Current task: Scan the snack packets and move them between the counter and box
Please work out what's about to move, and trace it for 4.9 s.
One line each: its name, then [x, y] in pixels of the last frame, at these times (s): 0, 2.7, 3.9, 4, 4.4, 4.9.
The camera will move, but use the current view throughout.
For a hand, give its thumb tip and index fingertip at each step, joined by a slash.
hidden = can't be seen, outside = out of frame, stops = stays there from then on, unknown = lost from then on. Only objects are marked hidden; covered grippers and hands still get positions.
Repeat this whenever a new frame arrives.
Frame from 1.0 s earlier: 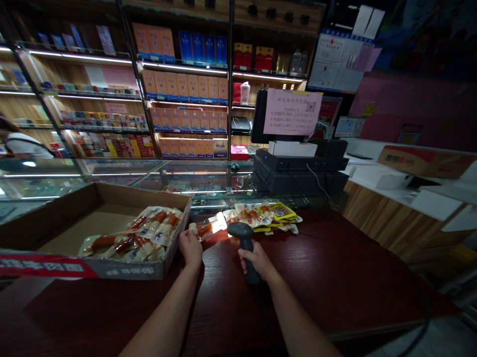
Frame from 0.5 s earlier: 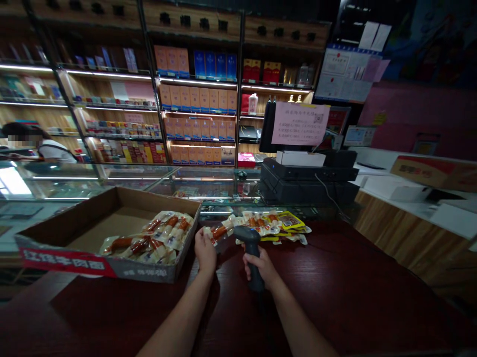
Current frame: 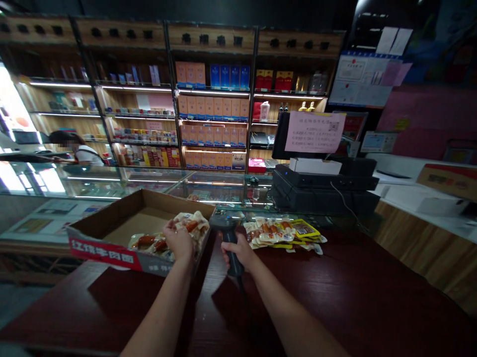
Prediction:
black handheld barcode scanner: [230, 243] [271, 259] [223, 241] [222, 241] [242, 242] [279, 252]
right hand: [221, 243]/[222, 236] [264, 260]/[264, 254] [213, 243]/[216, 235] [211, 243]/[214, 235] [233, 247]/[237, 245] [273, 252]/[273, 248]

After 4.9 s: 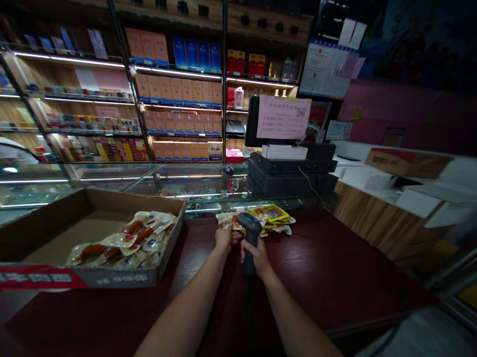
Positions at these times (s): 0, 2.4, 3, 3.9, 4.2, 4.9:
black handheld barcode scanner: [250, 240] [215, 237] [201, 237] [249, 239] [248, 240] [244, 248]
clear sausage snack packet: [227, 222] [168, 214] [140, 228] stops
clear sausage snack packet: hidden hidden hidden [222, 227] [217, 229] [204, 232]
left hand: [233, 224]/[235, 228] [154, 222]/[151, 218] [140, 225]/[128, 213] [215, 227]/[215, 231] unknown
right hand: [243, 241]/[244, 237] [204, 241]/[209, 234] [191, 242]/[198, 235] [242, 240]/[244, 234] [241, 242]/[241, 234] [236, 248]/[237, 242]

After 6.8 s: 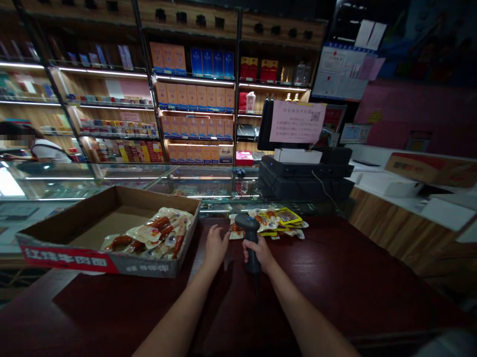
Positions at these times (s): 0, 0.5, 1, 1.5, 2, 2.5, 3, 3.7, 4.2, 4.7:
black handheld barcode scanner: [251, 239] [262, 240] [262, 240] [257, 247] [259, 247] [258, 248] [236, 236] [219, 233] [274, 240] [277, 242]
clear sausage snack packet: [236, 228] [235, 225] [236, 225] [221, 234] [220, 234] [219, 234] [202, 214] [175, 218] [160, 222] [160, 222]
left hand: [227, 231]/[224, 229] [235, 232]/[228, 230] [236, 229]/[231, 228] [220, 241]/[218, 234] [219, 239]/[218, 232] [219, 239]/[217, 232] [203, 217]/[202, 212] [178, 214]/[179, 212] [250, 228]/[250, 235] [249, 229]/[246, 231]
right hand: [243, 241]/[245, 238] [256, 241]/[255, 234] [256, 240]/[256, 234] [251, 249]/[250, 242] [252, 249]/[252, 244] [251, 249]/[250, 243] [228, 236]/[228, 229] [212, 233]/[213, 226] [267, 239]/[268, 236] [271, 241]/[272, 235]

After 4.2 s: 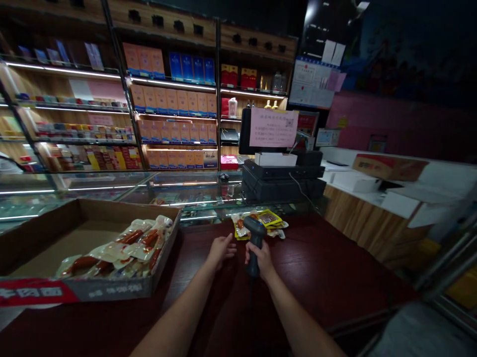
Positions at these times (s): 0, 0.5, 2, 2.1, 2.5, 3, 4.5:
black handheld barcode scanner: [255, 243] [258, 245] [249, 252] [245, 251] [204, 245] [186, 245] [263, 234]
clear sausage snack packet: [240, 225] [235, 229] [214, 237] [213, 234] [163, 224] [133, 236] [133, 236]
yellow snack packet: hidden hidden [243, 225] [243, 225] [243, 225] [243, 225] [224, 229]
left hand: [232, 233]/[232, 241] [232, 234]/[229, 237] [202, 239]/[201, 243] [201, 238]/[200, 241] [145, 234]/[142, 230] [120, 232]/[119, 224] [240, 227]/[233, 222]
right hand: [248, 242]/[249, 239] [252, 245]/[253, 239] [243, 251]/[241, 246] [238, 250]/[237, 245] [195, 247]/[195, 240] [176, 247]/[179, 239] [262, 235]/[257, 231]

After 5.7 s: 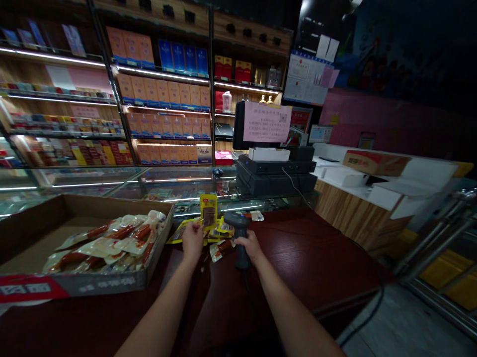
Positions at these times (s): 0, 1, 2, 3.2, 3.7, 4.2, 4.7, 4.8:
black handheld barcode scanner: [240, 237] [230, 259] [179, 250] [228, 251] [222, 257] stops
yellow snack packet: [209, 211] [204, 224] [129, 220] [123, 224] stops
left hand: [204, 226]/[201, 229] [199, 237]/[199, 232] [101, 227]/[105, 225] [186, 233]/[176, 229] [185, 239]/[184, 237] [193, 238]/[190, 238] stops
right hand: [235, 240]/[234, 236] [224, 264]/[223, 256] [169, 257]/[170, 248] [222, 254]/[218, 247] [217, 260]/[212, 253] stops

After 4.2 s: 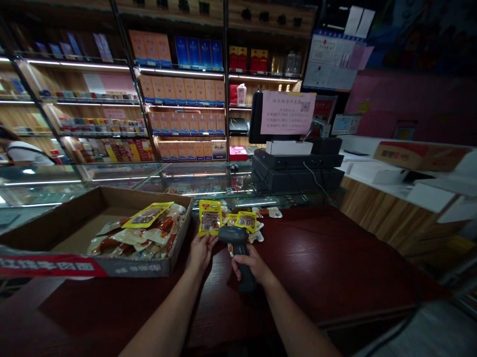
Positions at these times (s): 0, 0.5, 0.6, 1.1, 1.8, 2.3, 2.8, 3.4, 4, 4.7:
black handheld barcode scanner: [239, 254] [240, 253] [241, 253] [216, 240] [198, 240] [242, 242] [239, 245] [236, 248] [237, 246] [197, 235]
yellow snack packet: [211, 218] [210, 218] [210, 218] [175, 201] [153, 214] [147, 215] [147, 215] [147, 215] [147, 215] hidden
yellow snack packet: hidden hidden hidden hidden hidden [211, 223] [205, 218] [209, 215] [212, 216] [149, 211]
left hand: [211, 231]/[209, 231] [211, 231]/[208, 231] [211, 231]/[209, 231] [170, 213]/[166, 211] [141, 215]/[131, 212] [209, 225]/[205, 232] [197, 224]/[195, 228] [203, 224]/[200, 227] [204, 223]/[202, 226] [126, 209]/[126, 210]
right hand: [234, 256]/[231, 250] [235, 255]/[232, 249] [235, 255]/[231, 249] [208, 243]/[205, 237] [189, 245]/[188, 237] [236, 242]/[234, 237] [234, 246]/[230, 240] [230, 249]/[228, 245] [232, 246]/[228, 242] [191, 237]/[188, 231]

